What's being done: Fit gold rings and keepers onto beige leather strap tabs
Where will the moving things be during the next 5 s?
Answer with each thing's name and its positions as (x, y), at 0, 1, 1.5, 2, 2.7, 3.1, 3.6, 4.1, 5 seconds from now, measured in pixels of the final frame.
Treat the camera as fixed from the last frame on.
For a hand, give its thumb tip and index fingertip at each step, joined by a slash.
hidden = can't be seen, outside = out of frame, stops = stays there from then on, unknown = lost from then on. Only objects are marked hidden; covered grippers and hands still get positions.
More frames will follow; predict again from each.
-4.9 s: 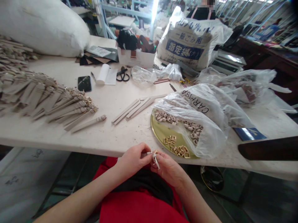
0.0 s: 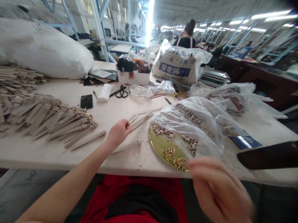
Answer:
beige leather strap tab: (136, 122) (135, 175) (138, 176) (141, 174) (147, 165) (152, 166) (146, 161) (147, 157) (149, 159)
gold rectangular ring: hidden hidden hidden hidden hidden hidden (167, 151) (173, 152) (162, 155)
small beige keeper loop: hidden hidden (165, 132) (167, 138) (156, 159) (152, 166) (145, 161) (147, 157) hidden
left hand: (130, 127)/(128, 128) (144, 167)/(146, 167) (150, 160)/(153, 162) (151, 159)/(156, 157) (154, 162)/(155, 169) (153, 164)/(155, 159) (151, 162)/(151, 164) (152, 159)/(152, 161) (160, 152)/(159, 155)

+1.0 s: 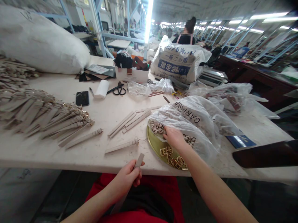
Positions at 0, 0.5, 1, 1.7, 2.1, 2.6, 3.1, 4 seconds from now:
beige leather strap tab: (132, 175) (135, 176) (138, 174) (144, 164) (149, 166) (143, 161) (145, 157) (146, 159)
gold rectangular ring: hidden hidden hidden hidden hidden (165, 150) (171, 151) (159, 154)
small beige keeper loop: hidden (164, 131) (165, 138) (153, 158) (149, 165) (143, 161) (144, 157) hidden
left hand: (142, 167)/(143, 167) (147, 159)/(151, 162) (149, 159)/(153, 157) (152, 162)/(153, 169) (151, 164)/(153, 158) (148, 161)/(148, 164) (149, 159)/(149, 160) (158, 152)/(156, 155)
right hand: (165, 134)/(165, 132) (165, 135)/(164, 134) (165, 137)/(168, 137) (154, 157)/(154, 156) (152, 164)/(152, 168) (168, 151)/(168, 152) (171, 152)/(171, 153) (161, 153)/(160, 158)

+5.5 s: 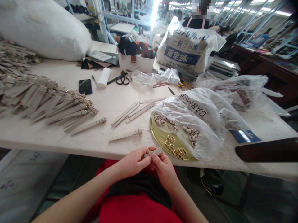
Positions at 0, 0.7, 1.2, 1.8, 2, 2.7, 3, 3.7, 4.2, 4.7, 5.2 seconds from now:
beige leather strap tab: (148, 156) (149, 156) (152, 155) (153, 151) (149, 144) (148, 148) (148, 149) (147, 153) (146, 158) (148, 159) (147, 162)
gold rectangular ring: (150, 153) (150, 155) (149, 154) (148, 152) (147, 151) (145, 148) (147, 147) (150, 153) (161, 150) (161, 155) (159, 158)
small beige keeper loop: hidden hidden hidden (169, 124) (169, 125) (156, 145) (154, 147) (151, 158) (153, 158) (152, 159) (151, 161)
left hand: (152, 158)/(154, 161) (152, 156)/(148, 162) (154, 158)/(148, 164) (156, 150)/(153, 156) (152, 144)/(149, 149) (151, 149)/(148, 155) (150, 151)/(152, 150) (150, 153)/(148, 149) (151, 161)/(149, 159) (152, 162)/(153, 163) (153, 165)/(152, 166)
right hand: (154, 154)/(151, 150) (158, 154)/(156, 157) (154, 156)/(155, 157) (171, 125)/(170, 126) (167, 127)/(168, 128) (156, 145)/(158, 144) (154, 148)/(154, 147) (153, 155)/(150, 155) (157, 152)/(160, 155) (156, 155)/(156, 154) (153, 160)/(153, 158)

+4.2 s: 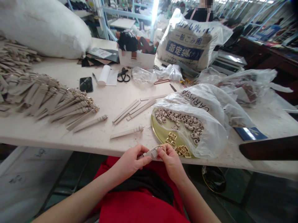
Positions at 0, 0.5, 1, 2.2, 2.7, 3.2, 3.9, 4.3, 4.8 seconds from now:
beige leather strap tab: (146, 154) (149, 156) (148, 158) (135, 140) (129, 136) stops
beige leather strap tab: (142, 110) (142, 110) (142, 110) (142, 110) (141, 107) (122, 124) (147, 161) (148, 152) (148, 156)
gold rectangular ring: (162, 147) (162, 152) (160, 155) (147, 138) (146, 134) stops
small beige keeper loop: (145, 155) (150, 155) (149, 157) (143, 139) (140, 135) stops
small beige keeper loop: (154, 155) (153, 156) (152, 158) (145, 139) (142, 134) stops
small beige keeper loop: hidden hidden hidden hidden hidden (182, 125) (166, 133) (162, 137) (155, 151)
left hand: (152, 158)/(150, 156) (153, 159)/(154, 159) (154, 162)/(153, 163) (142, 142)/(140, 140) (137, 114)/(134, 114) (129, 115)/(125, 117) (160, 146)/(162, 148) (157, 142)/(158, 150) (155, 151)/(151, 160)
right hand: (158, 149)/(161, 152) (157, 152)/(157, 151) (154, 156)/(154, 155) (148, 143)/(150, 135) (146, 151)/(144, 144) (181, 128)/(179, 126) (167, 132)/(168, 137) (165, 137)/(165, 140) (158, 150)/(158, 148)

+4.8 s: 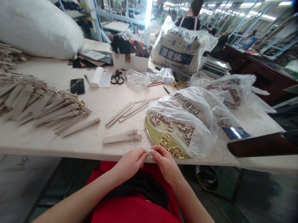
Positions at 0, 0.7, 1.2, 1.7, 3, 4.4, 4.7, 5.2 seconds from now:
beige leather strap tab: (142, 159) (142, 153) (144, 151) (146, 147) (139, 156) (144, 155) stops
gold rectangular ring: hidden (165, 138) (166, 138) (160, 134) (151, 150) (145, 150) (145, 153) (142, 155)
small beige keeper loop: (149, 154) (144, 150) (146, 148) hidden hidden hidden hidden hidden
left hand: (149, 154)/(146, 163) (147, 150)/(147, 157) (149, 150)/(146, 157) (152, 141)/(151, 146) (140, 157)/(137, 164) (149, 154)/(148, 158) (148, 154)/(144, 160) (150, 158)/(142, 163)
right hand: (152, 153)/(152, 150) (162, 139)/(162, 137) (166, 136)/(167, 134) (160, 135)/(159, 131) (152, 151)/(150, 143) (149, 152)/(144, 148) (151, 152)/(150, 155) (148, 155)/(151, 158)

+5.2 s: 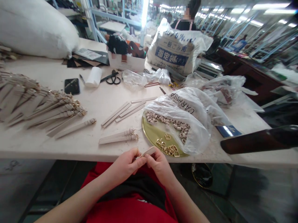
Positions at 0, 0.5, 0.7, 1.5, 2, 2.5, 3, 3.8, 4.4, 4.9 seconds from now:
beige leather strap tab: (142, 155) (138, 147) (137, 150) (139, 147) (139, 152) (139, 156) (140, 162) (122, 130) (120, 130) (120, 130)
beige leather strap tab: (117, 116) (117, 116) (117, 116) (117, 116) (117, 116) (117, 116) (117, 116) (117, 116) (117, 113) (127, 161)
gold rectangular ring: (139, 155) (136, 145) (135, 146) (138, 145) (142, 150) (153, 147) (153, 158) (132, 128) (130, 126) (130, 126)
small beige keeper loop: hidden hidden hidden hidden hidden (139, 156) (142, 162) (127, 129) (125, 127) (125, 127)
small beige keeper loop: hidden hidden (156, 121) (145, 143) (147, 153) (146, 156) (144, 161) (130, 128) (127, 127) (127, 127)
left hand: (147, 158)/(139, 163) (146, 147)/(144, 148) (144, 147)/(143, 148) (143, 147)/(143, 148) (143, 153)/(142, 148) (145, 159)/(141, 159) (145, 165)/(142, 164) (129, 131)/(129, 132) (121, 116)/(124, 117) (129, 137)/(133, 138)
right hand: (145, 155)/(148, 158) (160, 126)/(156, 126) (157, 122)/(156, 122) (145, 143)/(145, 142) (148, 148)/(145, 151) (149, 150)/(150, 155) (147, 158)/(147, 159) (147, 142)/(148, 131) (140, 150)/(137, 143) (142, 151)/(132, 158)

